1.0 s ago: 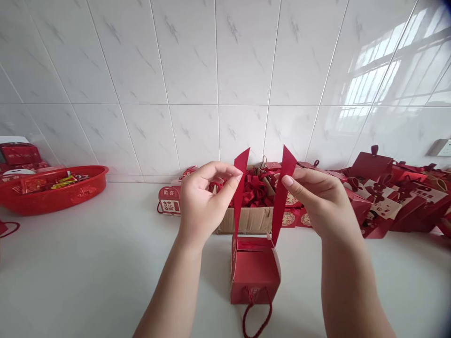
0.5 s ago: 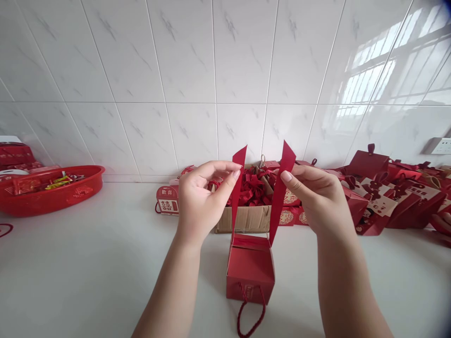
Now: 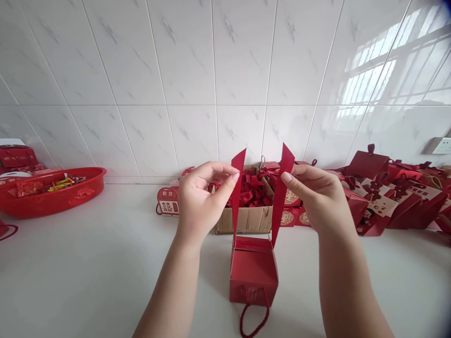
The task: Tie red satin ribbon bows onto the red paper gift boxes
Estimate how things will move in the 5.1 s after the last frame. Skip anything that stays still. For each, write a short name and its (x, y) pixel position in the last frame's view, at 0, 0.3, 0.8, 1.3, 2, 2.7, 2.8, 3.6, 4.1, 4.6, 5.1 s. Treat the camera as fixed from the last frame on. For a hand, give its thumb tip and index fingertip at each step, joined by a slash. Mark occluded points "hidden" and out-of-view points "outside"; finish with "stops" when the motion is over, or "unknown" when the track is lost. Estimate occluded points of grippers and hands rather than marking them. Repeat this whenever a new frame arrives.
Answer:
red paper gift box with cord handle: (253, 272) (253, 272) (253, 272) (253, 273) (253, 273) (253, 273) (253, 273) (253, 273) (257, 291) (258, 281) (258, 283)
red satin ribbon: (279, 199) (278, 199) (279, 199) (263, 185) (259, 185) (260, 192) (259, 194) (255, 205) (252, 215) (253, 246) (254, 247)
left hand: (237, 177)/(238, 176) (237, 177)/(236, 176) (236, 176)/(233, 174) (251, 178)/(249, 173) (262, 184)/(256, 180) (264, 193)/(258, 189) (265, 195)/(260, 190) unknown
right hand: (284, 178)/(284, 177) (283, 178)/(282, 178) (284, 179)/(283, 179) (275, 178)/(272, 178) (262, 191)/(257, 192) (266, 185)/(260, 189) (266, 185)/(260, 190) (268, 205)/(259, 207) (295, 216)/(290, 214) (325, 277)/(326, 287) (328, 280)/(326, 290)

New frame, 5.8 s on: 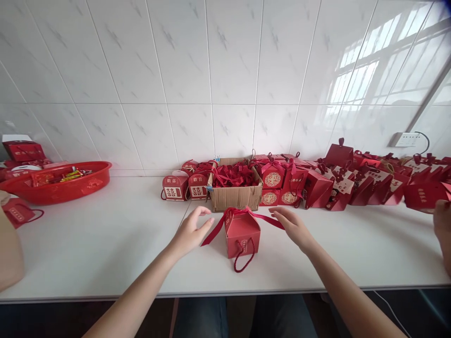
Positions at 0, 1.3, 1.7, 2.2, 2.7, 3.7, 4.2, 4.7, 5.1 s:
red paper gift box with cord handle: (242, 234) (241, 234) (240, 234) (240, 232) (239, 233) (240, 234) (237, 236) (235, 237) (232, 238)
red satin ribbon: (240, 212) (240, 212) (238, 212) (238, 210) (239, 210) (239, 221) (236, 222) (235, 220) (232, 201)
left hand: (213, 218)/(211, 216) (227, 215)/(226, 215) (231, 217)/(229, 216) (230, 218)/(227, 213) (224, 209)/(220, 223) (208, 225)/(199, 234) (195, 233)/(186, 239) (187, 187)/(182, 181) (228, 160)/(224, 151)
right hand: (273, 212)/(269, 212) (250, 208)/(259, 222) (246, 217)/(258, 225) (245, 220)/(254, 225) (258, 207)/(265, 225) (273, 223)/(284, 235) (283, 217)/(289, 231) (288, 186)/(278, 190) (255, 180)/(245, 169)

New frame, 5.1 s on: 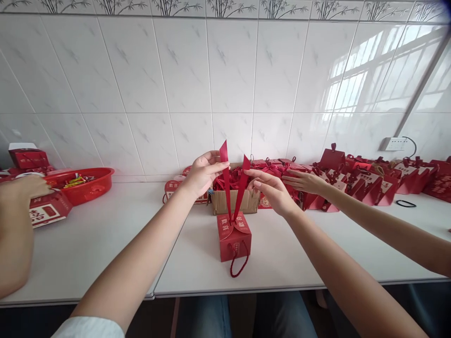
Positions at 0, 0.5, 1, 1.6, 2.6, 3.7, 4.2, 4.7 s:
red paper gift box with cord handle: (234, 236) (235, 237) (236, 239) (238, 240) (238, 240) (244, 239) stops
red satin ribbon: (233, 202) (242, 205) (245, 218) (245, 222) (238, 224) stops
left hand: (230, 165)/(226, 157) (227, 191)/(226, 176) (245, 224)/(245, 216) (246, 229)/(249, 221) unknown
right hand: (254, 182)/(245, 172) (260, 181)/(258, 172) (279, 197)/(279, 194) (281, 205)/(284, 201) (292, 202)/(295, 201) (293, 216)/(296, 216) (281, 235)/(279, 235) (274, 221)/(268, 218)

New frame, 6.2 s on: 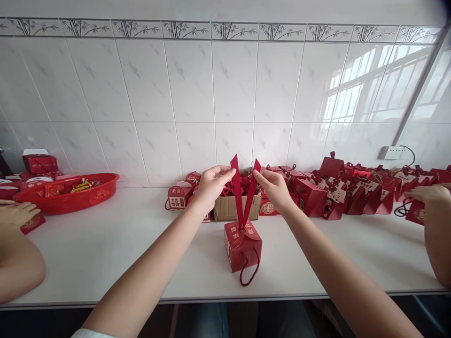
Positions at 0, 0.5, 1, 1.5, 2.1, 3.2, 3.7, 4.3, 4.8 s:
red paper gift box with cord handle: (242, 245) (243, 241) (244, 245) (246, 245) (247, 246) (247, 244) (253, 245) stops
red satin ribbon: (242, 207) (245, 214) (250, 221) (253, 227) (253, 230) stops
left hand: (238, 170)/(235, 172) (233, 168)/(229, 170) (252, 235)/(245, 227) (255, 234)/(256, 227) (256, 236)/(256, 229) (240, 230)/(241, 232) (241, 228)/(233, 235) (237, 224)/(233, 235) (234, 232)/(234, 239)
right hand: (254, 171)/(268, 186) (259, 174)/(266, 190) (283, 180)/(280, 189) (290, 196)/(295, 206) (295, 211)/(300, 216) (300, 214)/(305, 221) (303, 214)/(308, 221) (301, 217)/(305, 224) (300, 220)/(303, 227)

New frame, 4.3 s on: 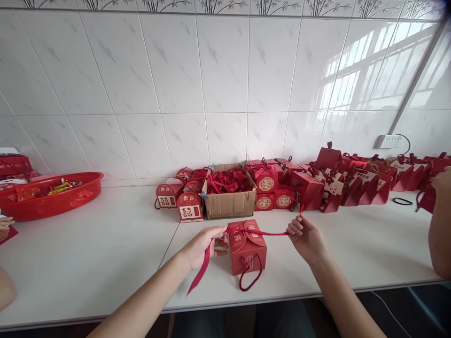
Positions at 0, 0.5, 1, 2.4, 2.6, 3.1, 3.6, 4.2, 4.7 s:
red paper gift box with cord handle: (247, 247) (247, 246) (248, 248) (250, 249) (246, 244) (238, 241) stops
red satin ribbon: (245, 232) (245, 231) (246, 232) (252, 235) (246, 230) (243, 221) (244, 219) (246, 209) (245, 213)
left hand: (229, 226)/(225, 238) (226, 234)/(226, 241) (196, 216)/(199, 222) (244, 232)/(240, 221) (242, 234)/(239, 223) (237, 234)/(235, 222) (236, 233)/(235, 224) (247, 211)/(244, 215) (246, 217)/(245, 218)
right hand: (298, 213)/(302, 221) (297, 216)/(300, 224) (302, 192)/(303, 196) (261, 217)/(265, 215) (248, 228)/(258, 229) (248, 224)/(257, 222) (253, 212)/(256, 213) (249, 198)/(246, 202) (250, 193)/(250, 204)

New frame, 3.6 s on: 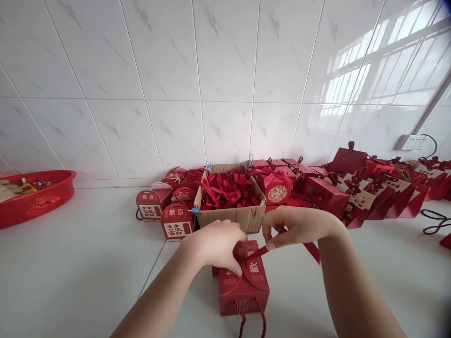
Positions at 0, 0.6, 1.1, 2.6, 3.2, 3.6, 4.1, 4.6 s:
red satin ribbon: (254, 254) (257, 240) (256, 246) (248, 241) (248, 244) (243, 254) (239, 253) (232, 255)
left hand: (241, 277)/(239, 258) (259, 247)/(253, 249) (257, 256)/(255, 254) (250, 239)/(243, 236) (251, 238)/(240, 235) (230, 249)/(220, 248) (224, 248)/(223, 258) (219, 252)/(212, 263)
right hand: (269, 247)/(271, 247) (262, 223)/(256, 228) (264, 218)/(262, 231) (259, 240)/(262, 240) (247, 248)/(260, 246) (250, 252)/(243, 256) (247, 253)/(240, 263) (244, 246)/(243, 260)

